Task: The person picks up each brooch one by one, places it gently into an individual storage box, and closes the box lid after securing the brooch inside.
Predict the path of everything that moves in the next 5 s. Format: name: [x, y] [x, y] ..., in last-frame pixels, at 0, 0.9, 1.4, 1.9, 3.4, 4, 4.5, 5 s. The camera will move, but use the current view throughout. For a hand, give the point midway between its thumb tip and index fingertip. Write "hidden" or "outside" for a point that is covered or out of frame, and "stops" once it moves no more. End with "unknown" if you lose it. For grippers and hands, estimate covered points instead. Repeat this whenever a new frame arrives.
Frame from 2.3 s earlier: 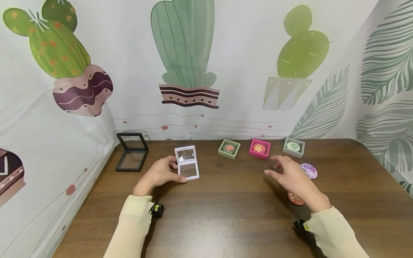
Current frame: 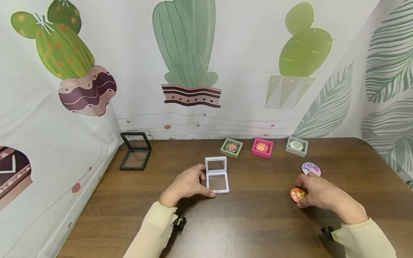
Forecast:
round orange brooch: [299, 195] [299, 195] [283, 189] [267, 189] [236, 181] [222, 179] [218, 179] [218, 180]
right hand: [292, 196] [293, 195] [278, 190] [262, 190] [232, 182] [220, 179] [217, 180] [217, 181]

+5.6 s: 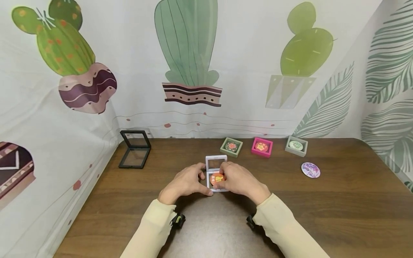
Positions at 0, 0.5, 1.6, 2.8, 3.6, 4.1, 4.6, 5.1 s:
white hinged display box: [217, 176] [218, 175] [217, 178] [217, 179] [216, 179] [220, 178] [228, 177] [240, 176]
round orange brooch: [217, 180] [217, 179] [217, 179] [217, 179] [216, 178] [221, 178] [228, 176] [240, 175]
left hand: [206, 181] [206, 180] [207, 181] [206, 181] [207, 181] [203, 177] [176, 156] [135, 142]
right hand: [214, 180] [223, 160] [222, 175] [221, 179] [217, 178] [221, 178] [229, 177] [241, 175]

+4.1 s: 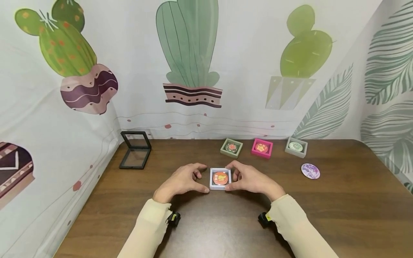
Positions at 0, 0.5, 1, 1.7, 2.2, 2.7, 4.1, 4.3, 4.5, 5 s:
white hinged display box: [220, 178] [228, 178] [241, 176] [254, 175] [264, 174] [274, 174] [284, 170] stops
round orange brooch: [221, 178] [228, 177] [241, 176] [254, 174] [264, 173] [274, 173] [284, 170] stops
black hinged display box: [136, 150] [136, 150] [136, 150] [136, 150] [136, 150] [136, 150] [141, 153] [141, 153] [144, 153] [156, 155]
left hand: [203, 178] [176, 157] [135, 142] [121, 143] [119, 145] [122, 143] [129, 145] [130, 146] [133, 147] [144, 149]
right hand: [222, 178] [229, 177] [241, 176] [254, 175] [264, 174] [274, 173] [284, 171] stops

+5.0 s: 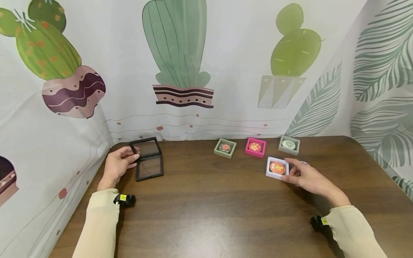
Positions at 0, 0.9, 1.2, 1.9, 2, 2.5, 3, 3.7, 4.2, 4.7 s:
black hinged display box: [148, 158] [158, 162] [161, 163] [170, 166] [172, 166] [182, 168] [194, 170] [199, 171] stops
left hand: [135, 152] [145, 156] [148, 157] [155, 159] [157, 159] [167, 161] [179, 163] [183, 174] [185, 180] [185, 181]
right hand: [278, 169] [289, 160] [297, 162] [299, 167] stops

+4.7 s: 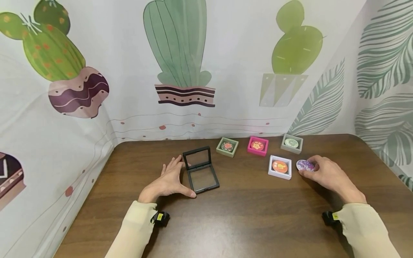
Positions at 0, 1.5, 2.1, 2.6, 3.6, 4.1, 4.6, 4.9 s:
round purple brooch: [306, 166] [291, 163] [276, 163] [266, 163] [246, 164] [235, 165] [222, 167] [216, 168]
right hand: [300, 167] [284, 163] [269, 164] [259, 164] [240, 164] [229, 166] [217, 167] [211, 169]

